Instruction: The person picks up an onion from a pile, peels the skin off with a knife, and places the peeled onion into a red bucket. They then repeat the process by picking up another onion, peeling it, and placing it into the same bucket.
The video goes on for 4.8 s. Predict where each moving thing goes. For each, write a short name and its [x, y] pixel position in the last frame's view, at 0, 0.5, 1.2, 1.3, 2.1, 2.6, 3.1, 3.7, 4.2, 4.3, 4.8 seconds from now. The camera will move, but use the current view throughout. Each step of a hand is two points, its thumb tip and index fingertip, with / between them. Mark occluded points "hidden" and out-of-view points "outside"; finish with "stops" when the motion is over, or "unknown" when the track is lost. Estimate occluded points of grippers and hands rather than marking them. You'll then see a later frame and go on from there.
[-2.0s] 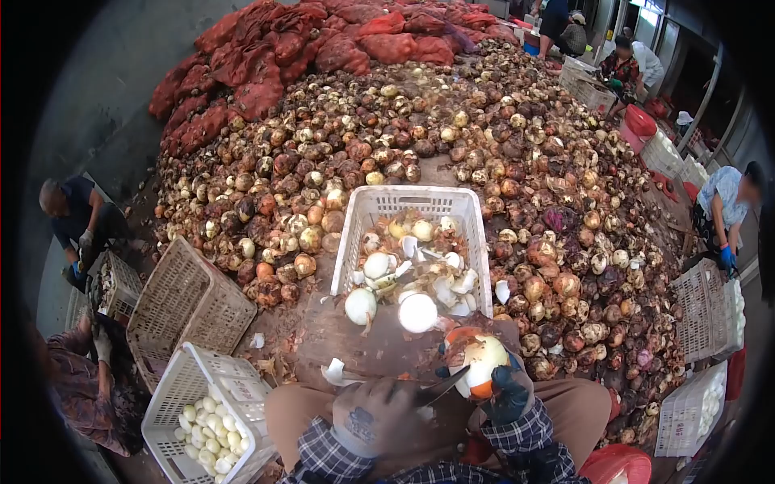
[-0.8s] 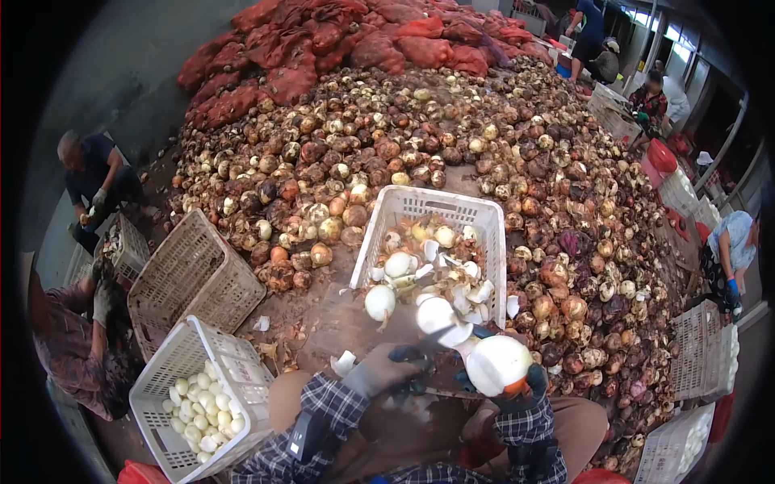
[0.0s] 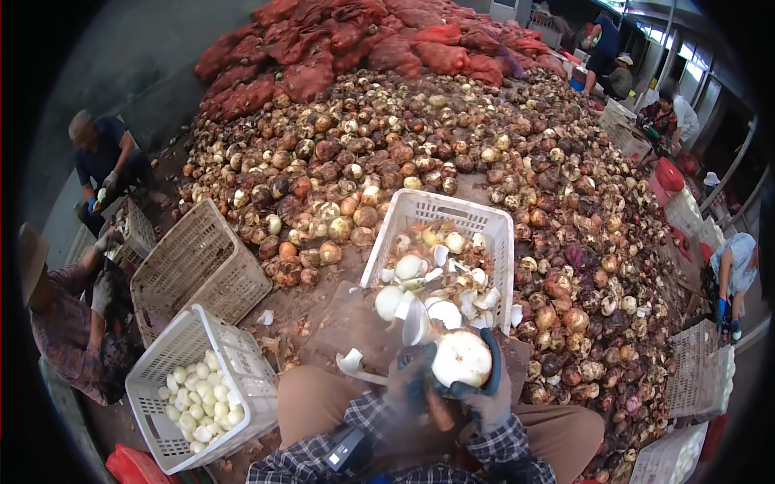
partly peeled white onion: [461, 361] [475, 373] [450, 365] [460, 364] [484, 364] [470, 377] [476, 378] [482, 371] [475, 375] [471, 381] [485, 369]
wooden-handled knife: [419, 345] [415, 343] [399, 336] [410, 332] [443, 354] [444, 361] [423, 348] [449, 367] [447, 370] [442, 362] [449, 369]
left hand: [424, 354]/[434, 344] [442, 370]/[429, 333] [424, 337]/[426, 331] [431, 341]/[428, 328] [448, 366]/[447, 342] [444, 380]/[446, 359] [438, 359]/[441, 353] [448, 383]/[451, 353] [442, 384]/[442, 360] [439, 375]/[437, 356] [437, 395]/[436, 365]
right hand: [459, 387]/[483, 333] [481, 403]/[482, 342] [466, 387]/[472, 340] [463, 388]/[474, 342] [490, 377]/[485, 341] [469, 391]/[470, 356] [497, 385]/[468, 354] [487, 387]/[482, 343] [478, 394]/[476, 351] [477, 396]/[474, 350] [484, 390]/[491, 341]

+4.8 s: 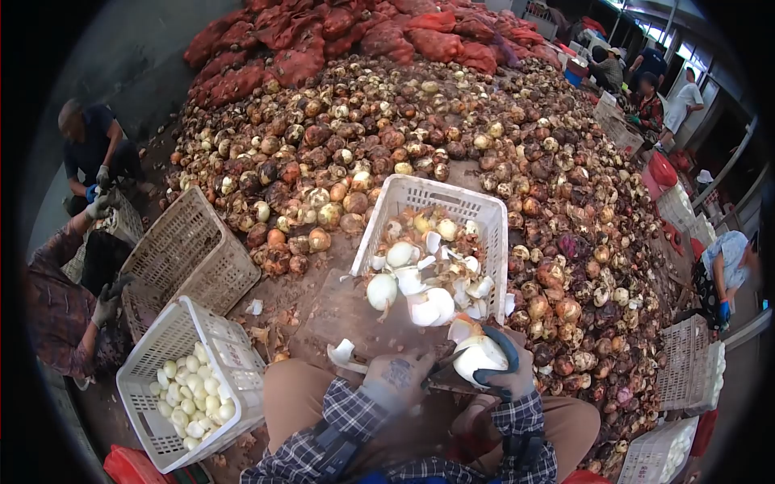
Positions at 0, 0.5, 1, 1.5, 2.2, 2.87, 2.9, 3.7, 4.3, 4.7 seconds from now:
partly peeled white onion: [481, 361] [458, 360] [464, 348] [481, 343] [485, 329] [488, 354] [488, 353] [482, 353] stops
wooden-handled knife: [444, 361] [431, 371] [437, 360] [438, 349] [447, 347] [451, 356] [443, 360] [442, 362] [441, 357] [441, 353]
left hand: [432, 387]/[430, 356] [431, 376]/[426, 371] [437, 371]/[432, 371] [441, 366]/[435, 366] [447, 365]/[438, 364] [444, 371]/[438, 349] [445, 369]/[438, 347] [443, 381]/[435, 371] [437, 371]/[433, 371] [439, 369]/[439, 372]
right hand: [480, 382]/[487, 331] [454, 383]/[469, 330] [452, 370]/[483, 322] [475, 362]/[491, 321] [467, 335]/[510, 310] [485, 351]/[499, 335] [483, 352]/[500, 333] [468, 359]/[495, 334] [465, 370]/[491, 329] [477, 370]/[493, 326]

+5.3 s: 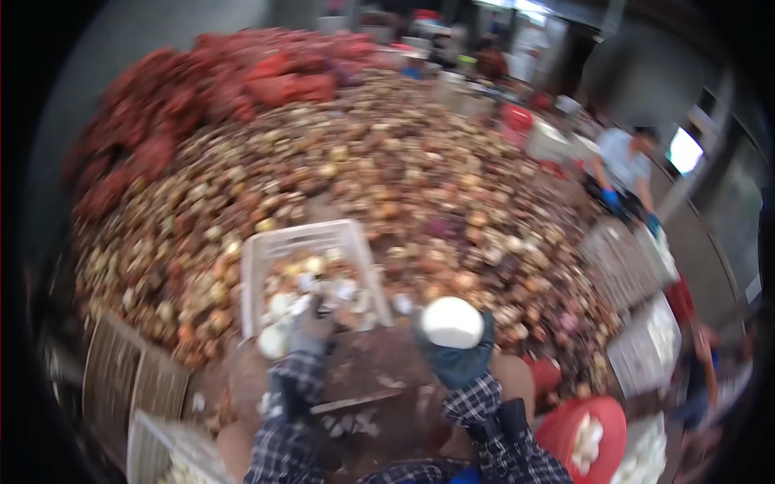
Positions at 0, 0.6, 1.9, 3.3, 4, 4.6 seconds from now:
partly peeled white onion: [452, 324] [619, 422] hidden hidden hidden hidden
wooden-handled knife: [320, 305] [318, 336] [279, 344] [338, 389] [372, 378] [372, 380]
large orange-brown onion: [466, 261] [466, 261] [460, 275] [381, 366] [375, 365] [367, 366]
left hand: [330, 313]/[319, 298] [325, 311]/[318, 297] [305, 363]/[300, 358] [343, 394]/[322, 374] [378, 406]/[356, 388] [376, 404]/[361, 396]
right hand: [489, 310]/[440, 302] [618, 425]/[611, 425] [450, 284]/[476, 270] [388, 349]/[384, 332] [384, 343]/[378, 333] [375, 347]/[370, 335]

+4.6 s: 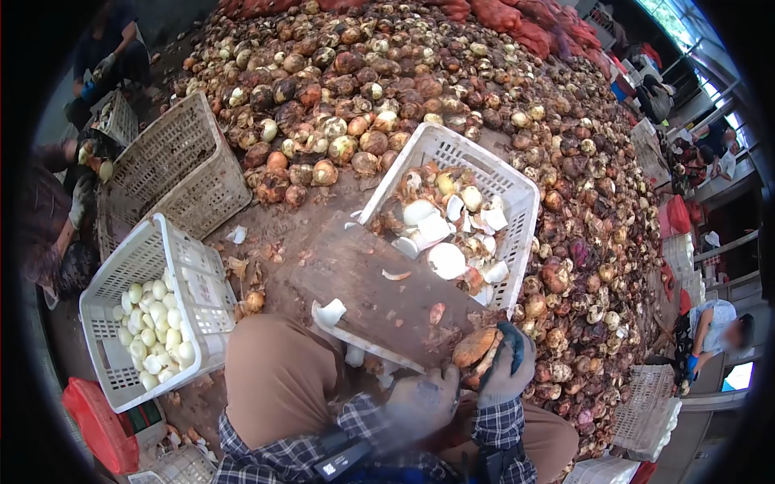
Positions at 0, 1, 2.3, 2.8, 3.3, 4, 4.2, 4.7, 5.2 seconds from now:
wooden-handled knife: [467, 370] [461, 355] [450, 323] [457, 327] [467, 380] [452, 333] [425, 310] [411, 309] [452, 375]
large orange-brown onion: [478, 355] [484, 342] [475, 343] [483, 355] [477, 359] [461, 357] stops
left hand: [452, 396]/[442, 376] [453, 384]/[445, 359] [452, 344]/[453, 326] [465, 354]/[458, 329] [445, 397]/[460, 361] [458, 341]/[456, 323] [445, 328]/[439, 305] [420, 323]/[408, 278] [427, 405]/[428, 366]
right hand: [505, 346]/[509, 329] [507, 318]/[505, 311] [488, 337]/[494, 328] [489, 361]/[516, 331] [465, 393]/[506, 337] [449, 383]/[495, 327] [453, 384]/[497, 327] [449, 394]/[499, 334] [450, 389]/[498, 327]

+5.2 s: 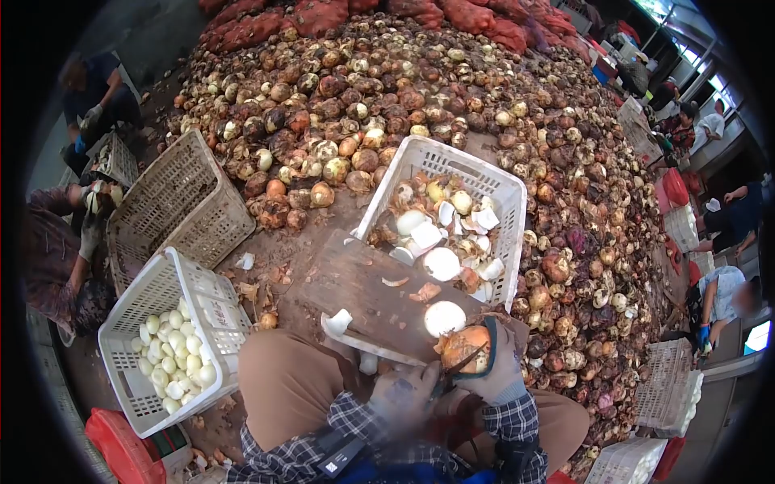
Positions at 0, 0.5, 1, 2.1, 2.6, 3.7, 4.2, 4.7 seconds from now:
wooden-handled knife: [455, 368] [454, 365] [447, 365] [441, 354] [440, 348] [445, 342] [434, 342] [430, 318]
large orange-brown onion: [467, 350] [466, 348] [464, 349] [465, 344] [464, 338] [474, 343] [455, 350] [492, 346]
left hand: [435, 398]/[432, 361] [434, 398]/[429, 361] [438, 387]/[430, 362] [432, 376]/[425, 355] [434, 369]/[427, 349] [441, 351]/[432, 337] [427, 355]/[418, 338] [453, 347]/[432, 318]
right hand: [455, 381]/[494, 319] [455, 381]/[492, 318] [451, 379]/[490, 318] [453, 374]/[487, 313] [455, 365]/[482, 313] [468, 370]/[487, 305] [451, 376]/[481, 321] [471, 372]/[521, 317]

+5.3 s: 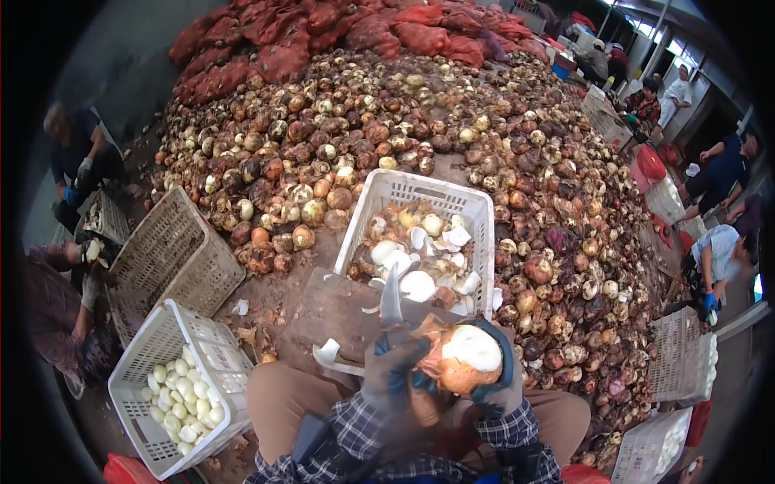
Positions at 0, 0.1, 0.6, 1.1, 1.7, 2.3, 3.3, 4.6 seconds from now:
wooden-handled knife: [395, 324] [394, 323] [356, 307] [468, 403] [471, 402] [486, 402] [457, 384] [419, 370]
large orange-brown onion: [469, 358] [465, 362] [499, 363] [513, 381] [527, 370] [519, 365] [502, 363] [445, 356]
left hand: [421, 346]/[424, 345] [420, 352]/[422, 353] [383, 333]/[382, 317] [417, 439]/[444, 392] [418, 440]/[438, 391] [451, 439]/[461, 388] [417, 396]/[434, 365] [416, 393]/[410, 356]
right hand: [462, 396]/[482, 325] [461, 410]/[480, 325] [490, 374]/[485, 332] [498, 428]/[525, 335] [513, 385]/[533, 328] [534, 340]/[507, 326] [533, 384]/[495, 340] [433, 380]/[468, 332]

